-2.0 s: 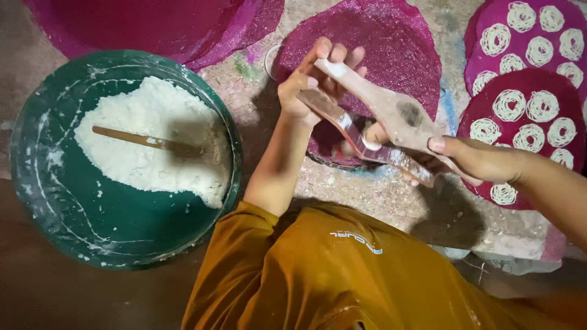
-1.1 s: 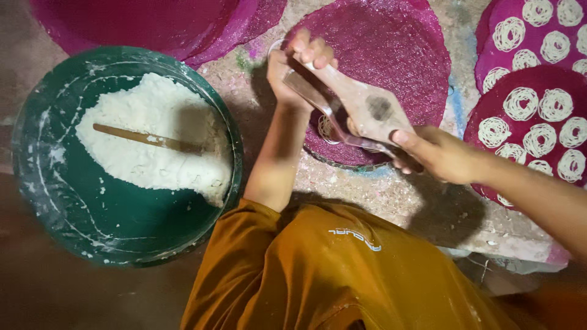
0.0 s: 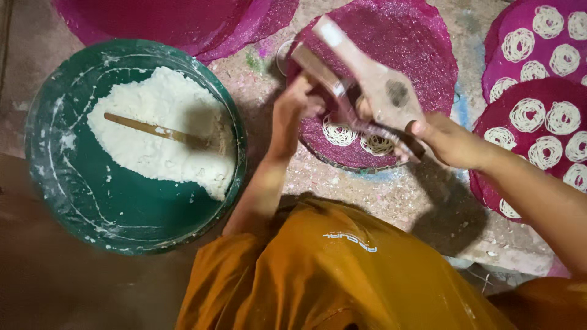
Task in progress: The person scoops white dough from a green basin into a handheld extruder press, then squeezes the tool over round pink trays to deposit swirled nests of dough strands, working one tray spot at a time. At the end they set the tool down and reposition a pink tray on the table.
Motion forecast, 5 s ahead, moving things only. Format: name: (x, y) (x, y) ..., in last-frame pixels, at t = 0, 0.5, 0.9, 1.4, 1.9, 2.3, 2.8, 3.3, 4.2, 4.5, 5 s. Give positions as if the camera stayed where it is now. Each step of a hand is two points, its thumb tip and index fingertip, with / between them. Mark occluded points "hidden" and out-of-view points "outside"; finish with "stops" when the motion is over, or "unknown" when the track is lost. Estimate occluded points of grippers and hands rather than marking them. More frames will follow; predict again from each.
wooden dough extruder press: (378, 101) (329, 61) (325, 55) (331, 43) (338, 26) (347, 40) (339, 10) outside outside outside outside
left hand: (304, 91)/(323, 73) (236, 14)/(256, 13) (238, 7)/(255, 10) outside (289, 70)/(286, 45) outside outside outside outside outside outside
right hand: (415, 125)/(397, 148) (364, 79)/(372, 91) (358, 73)/(373, 98) (362, 61)/(372, 81) (368, 51)/(366, 55) (384, 47)/(371, 83) (371, 20)/(387, 51) (376, 8)/(396, 38) (416, 16)/(413, 48) (426, 1)/(425, 42) outside/(429, 9)

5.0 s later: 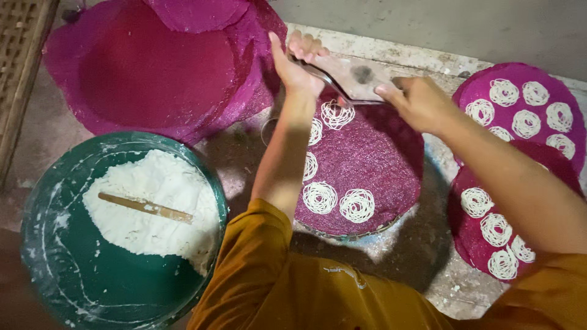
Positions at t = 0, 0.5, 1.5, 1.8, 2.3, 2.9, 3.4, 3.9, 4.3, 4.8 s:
wooden dough extruder press: (353, 79) (358, 73) (305, 174) outside outside (77, 241) (11, 287) (30, 284) (14, 301) (25, 296)
swirled dough nest: (337, 114) (337, 114) (337, 114) (337, 114) (337, 114) (337, 114) (337, 114) (337, 114) (321, 108) (331, 96)
left hand: (267, 31)/(292, 52) (281, 28)/(304, 37) (346, 196)/(376, 176) outside outside (101, 269)/(100, 262) (38, 280)/outside (5, 294)/(9, 285) (44, 294)/(10, 291) (50, 298)/(23, 293)
right hand: (377, 90)/(394, 98) (383, 83)/(392, 87) (363, 227)/(397, 191) outside outside/(172, 312) (50, 306)/outside (38, 301)/outside (127, 186)/(114, 175) (312, 116)/(292, 99) (313, 108)/(320, 95)

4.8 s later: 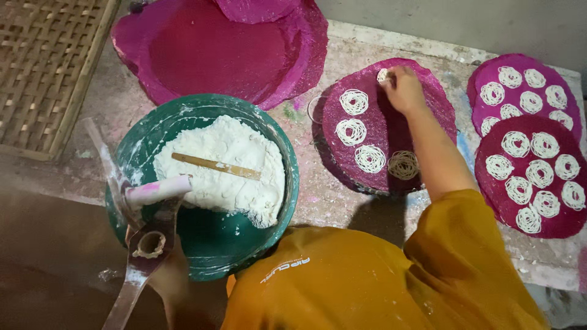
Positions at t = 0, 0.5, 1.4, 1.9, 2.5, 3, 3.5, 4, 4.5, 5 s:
wooden dough extruder press: (147, 227) (187, 187) (149, 214) (149, 211) (197, 191) (175, 187) (144, 183) (120, 168) (264, 176) (349, 224)
flat wooden spatula: (216, 166) (217, 159) (218, 147) (278, 181) hidden hidden (158, 172) (182, 171) (219, 172) (219, 172)
swirled dough nest: (383, 76) (262, 125) (167, 211) (166, 210) hidden hidden hidden hidden hidden hidden
left hand: (166, 232)/(145, 225) (198, 192)/(173, 181) (168, 206)/(129, 203) (167, 205)/(129, 201) (218, 191)/(195, 174) (206, 192)/(185, 168) (168, 181)/(128, 168) (138, 163)/(77, 157) (264, 219)/(273, 190) (351, 246)/(361, 219)
right hand: (383, 77)/(388, 66) (285, 121)/(259, 115) (242, 147)/(231, 146) (301, 169)/(276, 178) (231, 189)/(231, 179) (217, 185)/(206, 180) (194, 184)/(163, 172) (213, 178)/(186, 168) (294, 150)/(268, 91) (373, 247)/(357, 227)

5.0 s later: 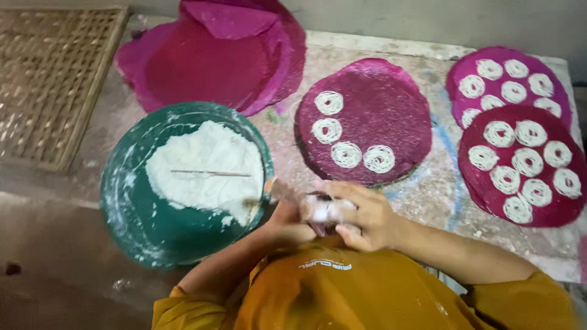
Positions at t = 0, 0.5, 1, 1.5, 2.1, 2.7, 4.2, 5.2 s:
wooden dough extruder press: (321, 209) (457, 143) (536, 170) (455, 154) (383, 115) (365, 103) (413, 138) (406, 123)
round pink mesh tray: (364, 122) (364, 122) (374, 128) (385, 146) stops
left hand: (328, 233)/(336, 207) (401, 111)/(418, 87) (336, 99)/(339, 101) (341, 162)/(335, 152) (309, 71)/(327, 70) (303, 65)/(313, 69) (338, 82)/(365, 84) (343, 74)/(359, 86)
right hand: (340, 226)/(321, 207) (448, 201)/(445, 161) (490, 213)/(493, 189) (458, 204)/(441, 181) (414, 130)/(407, 161) (386, 117)/(400, 137) (441, 146)/(439, 182) (432, 135)/(435, 144)

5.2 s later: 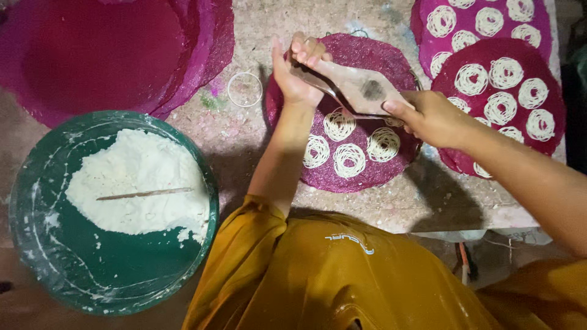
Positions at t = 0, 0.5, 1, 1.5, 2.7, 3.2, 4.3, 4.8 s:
wooden dough extruder press: (360, 92) (370, 82) (342, 83) (320, 58) (330, 14) (232, 187) (66, 211) (27, 232)
left hand: (273, 37)/(295, 52) (319, 74)/(336, 79) (251, 36)/(284, 21) (224, 17)/(255, 32) (285, 29)/(281, 12) (286, 193)/(294, 168) (106, 226)/(100, 220) (55, 214)/(5, 215)
right hand: (389, 103)/(396, 107) (393, 101)/(393, 103) (374, 87)/(378, 122) (343, 66)/(361, 87) (355, 32)/(364, 46) (307, 209)/(301, 142) (53, 224)/outside (46, 237)/outside

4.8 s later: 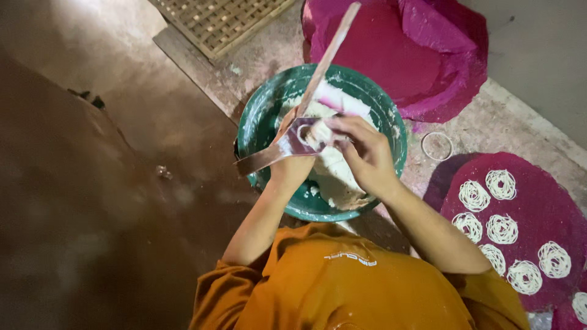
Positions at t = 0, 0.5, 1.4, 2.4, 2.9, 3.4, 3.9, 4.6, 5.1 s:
wooden dough extruder press: (303, 128) (274, 144) (256, 142) (310, 156) (288, 123) (286, 115) (311, 154) (293, 134) (290, 110)
flat wooden spatula: hidden hidden (320, 174) (311, 152) (306, 137) (323, 151) (328, 161) (315, 110) (324, 136)
left hand: (324, 133)/(310, 111) (289, 148)/(275, 133) (272, 145)/(254, 130) (318, 182)/(318, 153) (302, 136)/(298, 114) (300, 129)/(283, 98) (322, 172)/(321, 150) (307, 140)/(296, 111) (304, 123)/(292, 98)
right hand: (336, 145)/(324, 128) (336, 147)/(343, 139) (353, 187)/(354, 186) (341, 174)/(333, 163) (344, 180)/(326, 146) (346, 165)/(339, 145) (356, 172)/(357, 164) (366, 142)/(353, 122) (347, 155)/(340, 136)

